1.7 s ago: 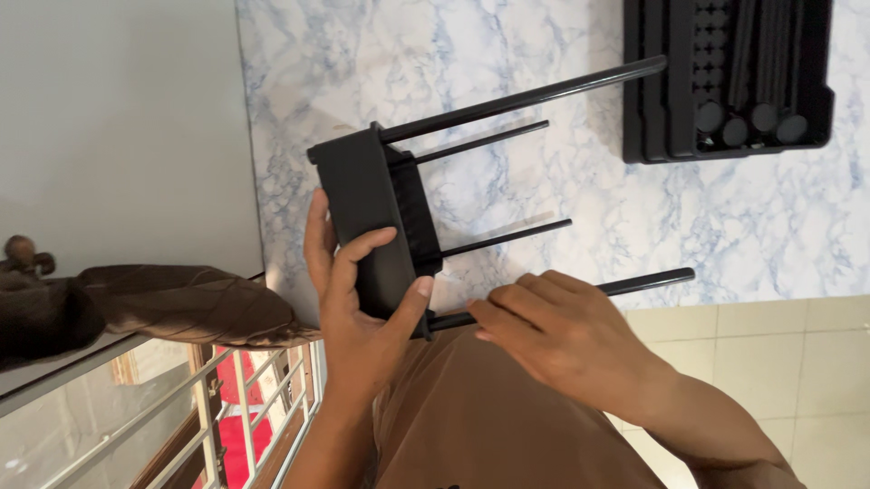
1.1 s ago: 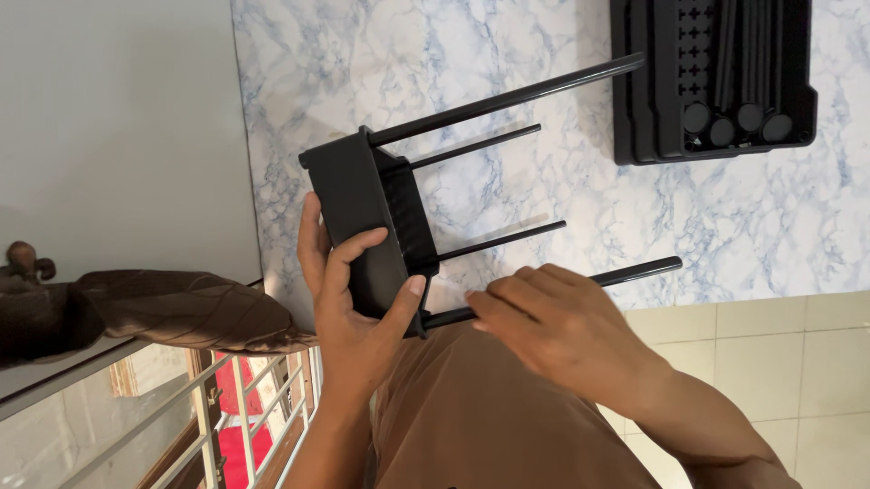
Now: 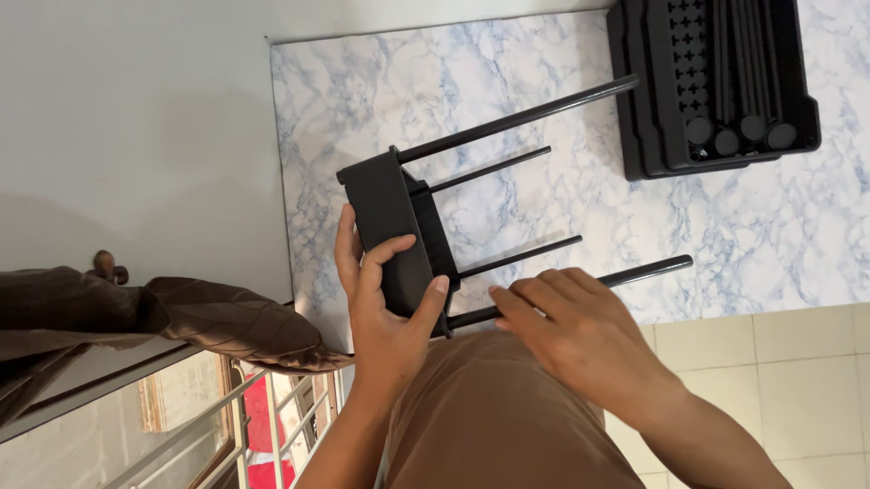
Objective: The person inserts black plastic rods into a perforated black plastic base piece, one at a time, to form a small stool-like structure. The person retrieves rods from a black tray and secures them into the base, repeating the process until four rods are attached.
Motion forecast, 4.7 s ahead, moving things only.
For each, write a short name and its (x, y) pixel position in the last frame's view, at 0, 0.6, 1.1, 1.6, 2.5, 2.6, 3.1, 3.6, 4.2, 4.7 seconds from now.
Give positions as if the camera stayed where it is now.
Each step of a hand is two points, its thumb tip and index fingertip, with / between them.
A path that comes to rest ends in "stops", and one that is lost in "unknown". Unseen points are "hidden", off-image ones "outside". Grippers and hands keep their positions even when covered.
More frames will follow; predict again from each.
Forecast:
black plastic rod: (570, 291) (569, 291) (618, 269) (592, 295) (580, 300) (582, 300) (574, 302) (571, 299) (593, 267) (592, 297)
right hand: (501, 326)/(497, 292) (506, 328)/(498, 295) (630, 269)/(619, 268) (600, 290)/(586, 263) (562, 322)/(528, 295) (565, 321)/(527, 296) (532, 324)/(504, 306) (525, 324)/(505, 301) (583, 283)/(573, 258) (603, 251)/(587, 225)

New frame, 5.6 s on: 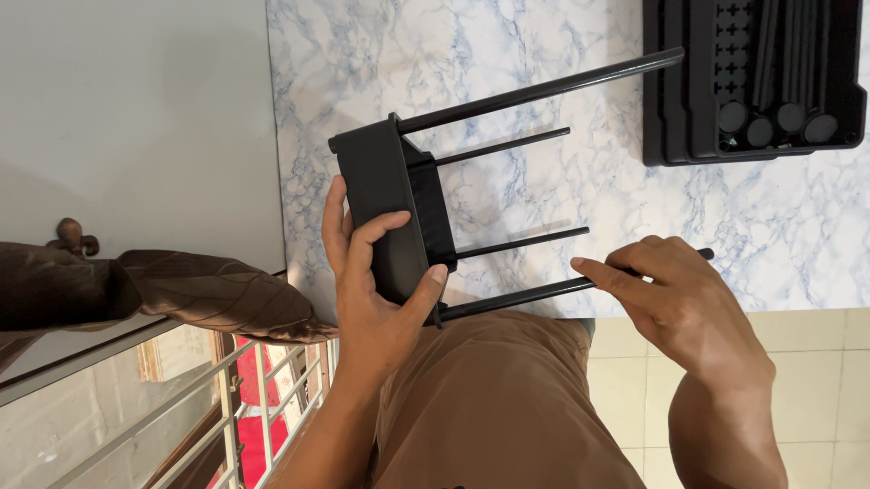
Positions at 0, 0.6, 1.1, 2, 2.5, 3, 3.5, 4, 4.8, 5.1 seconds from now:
right hand: (616, 281)/(579, 262) (612, 296)/(565, 269) (596, 292)/(562, 270) (483, 327)/(467, 306) (493, 326)/(471, 301) (484, 324)/(468, 306) (511, 317)/(480, 283) (549, 298)/(546, 269) (621, 284)/(625, 255) (620, 284)/(624, 256)

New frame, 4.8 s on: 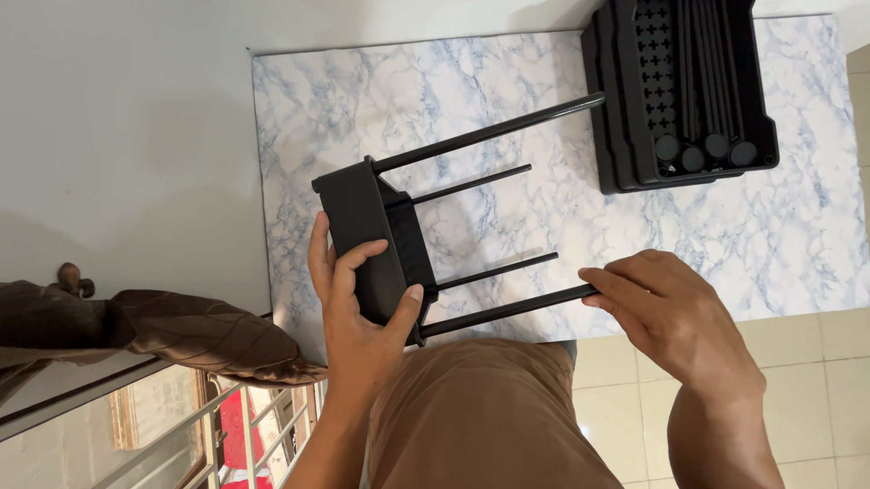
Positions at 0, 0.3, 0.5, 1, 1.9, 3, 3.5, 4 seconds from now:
black plastic rod: (534, 303) (537, 302) (535, 302) (544, 303) (542, 296) (536, 298) (553, 303) (556, 301)
left hand: (418, 288)/(387, 249) (416, 288)/(388, 248) (416, 288)/(387, 249) (426, 291)/(395, 248) (426, 288)/(392, 247) (421, 287)/(390, 246) (436, 289)/(408, 248) (440, 288)/(411, 247)
right hand: (585, 298)/(585, 272) (584, 299)/(585, 273) (572, 311)/(570, 279) (469, 342)/(465, 309) (489, 328)/(485, 290) (583, 294)/(579, 270) (532, 326)/(526, 296) (473, 340)/(453, 317)

